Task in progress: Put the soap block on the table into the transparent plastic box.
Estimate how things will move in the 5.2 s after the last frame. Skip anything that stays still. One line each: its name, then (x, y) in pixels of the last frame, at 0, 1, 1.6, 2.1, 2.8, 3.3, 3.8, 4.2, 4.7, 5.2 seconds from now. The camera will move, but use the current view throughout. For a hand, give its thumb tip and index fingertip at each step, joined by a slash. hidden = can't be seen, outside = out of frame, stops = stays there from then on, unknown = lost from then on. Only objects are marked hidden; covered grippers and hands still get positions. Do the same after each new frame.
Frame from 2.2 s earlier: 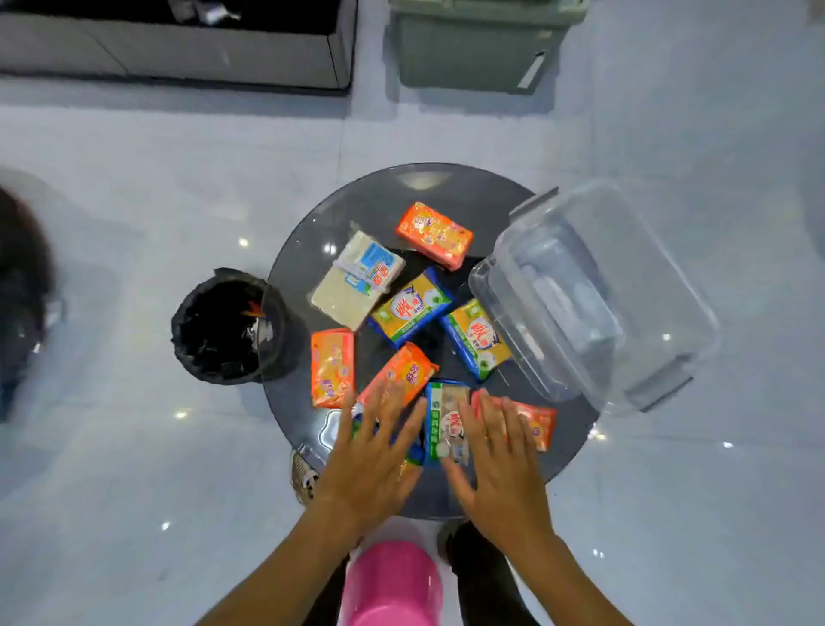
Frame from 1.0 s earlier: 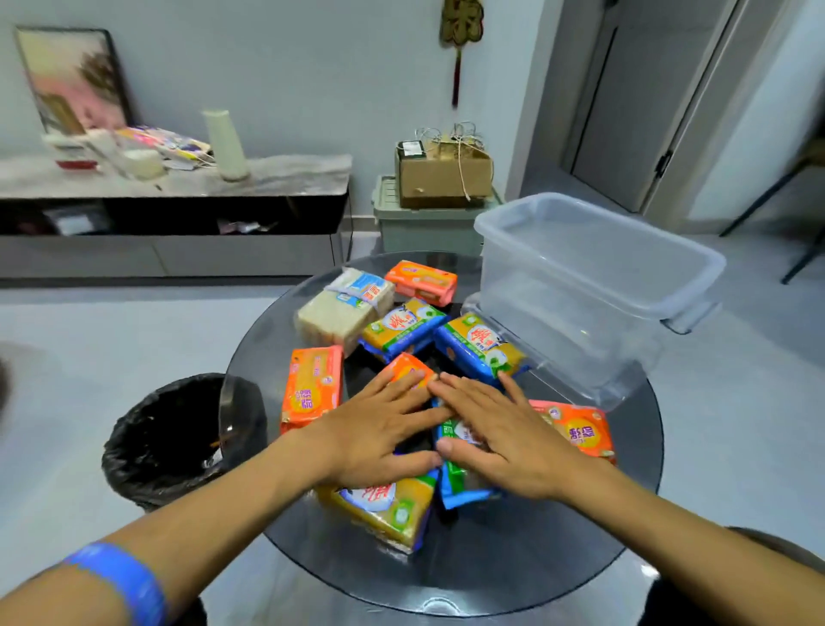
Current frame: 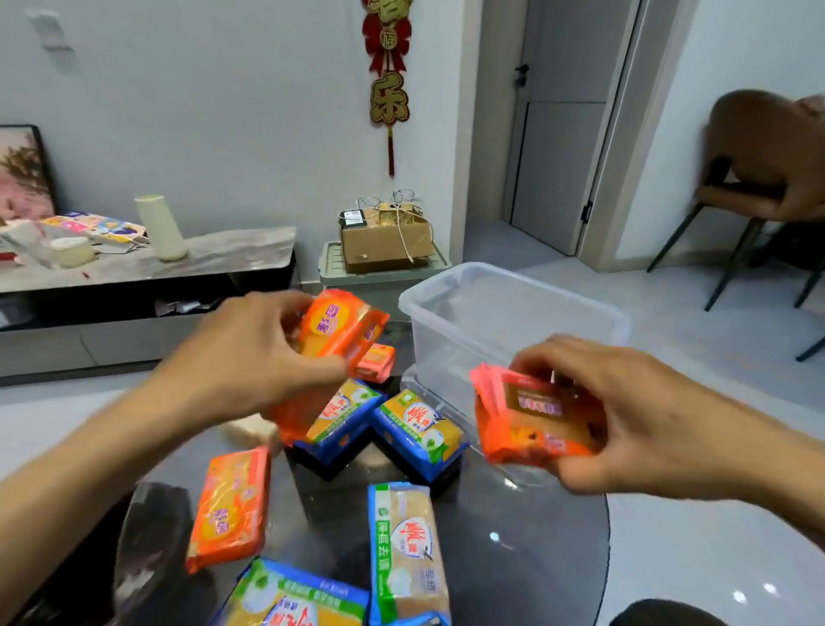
orange wrapped soap bar: (325, 358) (486, 373) (476, 389) (476, 389) (476, 389) (476, 389) (476, 389) hidden hidden hidden
orange wrapped soap bar: (539, 416) (538, 398) (530, 412) stops
orange wrapped soap bar: (232, 506) (232, 506) (232, 506) (232, 506) (209, 474) (442, 246) (442, 358) stops
yellow and blue wrapped soap bar: (294, 604) (294, 604) (294, 604) (294, 604) (270, 618) (539, 254) (504, 358) (478, 376) (484, 349) (484, 349)
yellow and blue wrapped soap bar: (335, 417) (335, 417) (335, 417) (335, 417) (335, 417) (335, 417) (335, 417) (335, 417) (341, 414) (351, 412)
yellow and blue wrapped soap bar: (419, 432) (419, 432) (419, 432) (419, 432) (419, 432) (419, 432) (419, 432) (419, 432) (419, 432) (402, 429)
left hand: (347, 381)/(331, 343) (506, 378)/(481, 366) (452, 373)/(446, 373) (326, 375)/(310, 362) (219, 491)/(207, 499) (461, 261)/(436, 258) (464, 357)/(447, 342) (449, 347)/(444, 337) (347, 412)/(339, 389) (362, 436)/(347, 398)
right hand: (555, 484)/(512, 391) (553, 404)/(508, 392) (532, 405)/(513, 395) (425, 343)/(410, 333) outside/(285, 581) (536, 286)/(496, 232) (531, 371)/(473, 348) (500, 385)/(455, 367) (389, 379)/(389, 371) (399, 451)/(410, 404)

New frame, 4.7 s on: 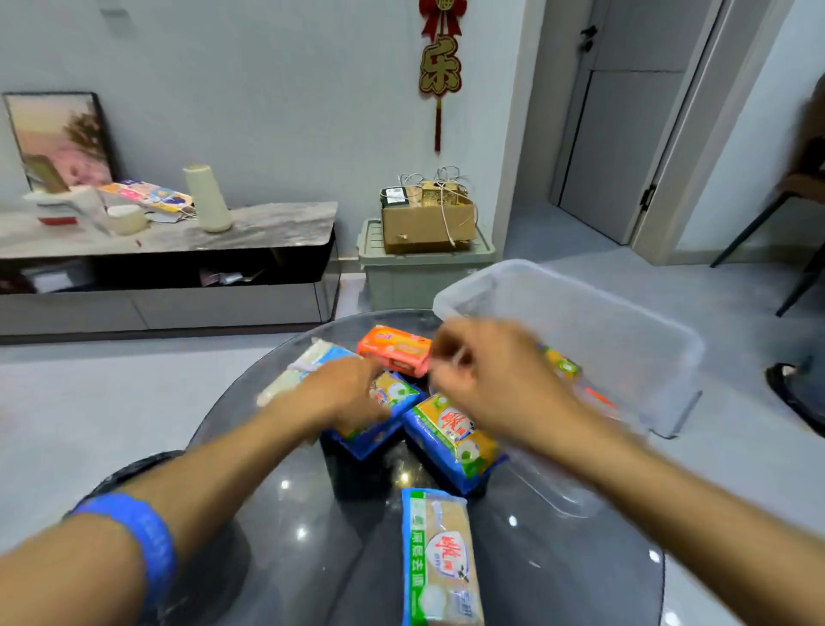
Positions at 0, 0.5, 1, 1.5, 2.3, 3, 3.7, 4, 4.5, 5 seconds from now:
yellow and blue wrapped soap bar: (376, 410) (388, 410) (487, 254) (520, 346) (498, 358) (468, 375) hidden hidden hidden hidden
yellow and blue wrapped soap bar: (454, 439) (439, 432) (613, 332) (570, 390) (586, 398) (600, 405) stops
tan soap bar in blue and green wrapper: (441, 561) (441, 561) (441, 561) (441, 561) (441, 561) (456, 525) (574, 360) (558, 356) (564, 354) (561, 362)
pale soap block in clear wrapper: (304, 376) (304, 376) (304, 376) (304, 376) (304, 376) (320, 355) (523, 307) (511, 319) stops
orange wrapped soap bar: (396, 350) (396, 350) (396, 350) (396, 350) (396, 350) (396, 350) (396, 350) (396, 350) (407, 354) (417, 267)
left hand: (384, 411)/(376, 384) (397, 437)/(384, 394) (498, 283)/(477, 239) (517, 361)/(502, 324) (371, 341)/(353, 325) (345, 368)/(318, 338) (527, 332)/(498, 306) (484, 286)/(482, 290) (384, 378)/(406, 330) (454, 284)/(427, 279)
right hand: (434, 389)/(433, 378) (436, 459)/(449, 408) (648, 377)/(584, 297) (598, 404)/(545, 399) (476, 398)/(470, 381) (433, 545)/(441, 429) (588, 392)/(532, 353) (558, 389)/(510, 343) (570, 373)/(530, 336) (647, 325)/(627, 302)

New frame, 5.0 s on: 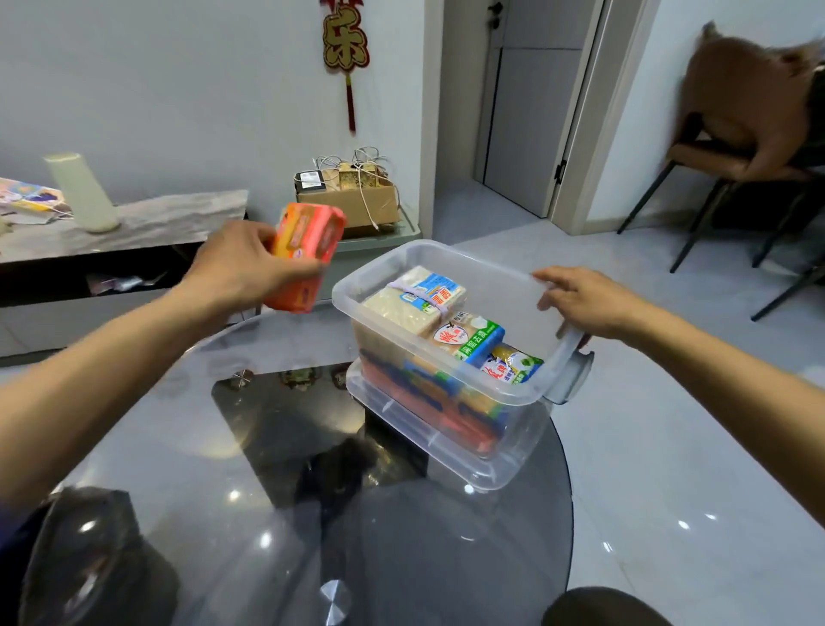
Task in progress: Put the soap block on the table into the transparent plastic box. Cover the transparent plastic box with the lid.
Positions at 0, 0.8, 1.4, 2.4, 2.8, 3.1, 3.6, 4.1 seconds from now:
orange wrapped soap bar: (303, 256) (516, 362) (321, 410) stops
transparent plastic box: (454, 351) (460, 350) (444, 353) (239, 423) (241, 425) (297, 414) (306, 415) (314, 410)
transparent plastic lid: (446, 419) (446, 419) (446, 419) (456, 394) (446, 358) (297, 310) (270, 373) (306, 356)
left hand: (346, 271)/(321, 268) (515, 344)/(501, 339) (322, 314)/(326, 259) (58, 443)/(87, 429) (59, 429)/(87, 434) (104, 380)/(166, 407) (181, 375)/(196, 389) (190, 378)/(199, 387)
right hand: (547, 295)/(530, 274) (562, 295)/(546, 281) (539, 318)/(539, 319) (408, 422)/(422, 419) (433, 374)/(444, 374) (370, 364)/(379, 345) (321, 413)/(320, 400) (425, 336)/(428, 350)

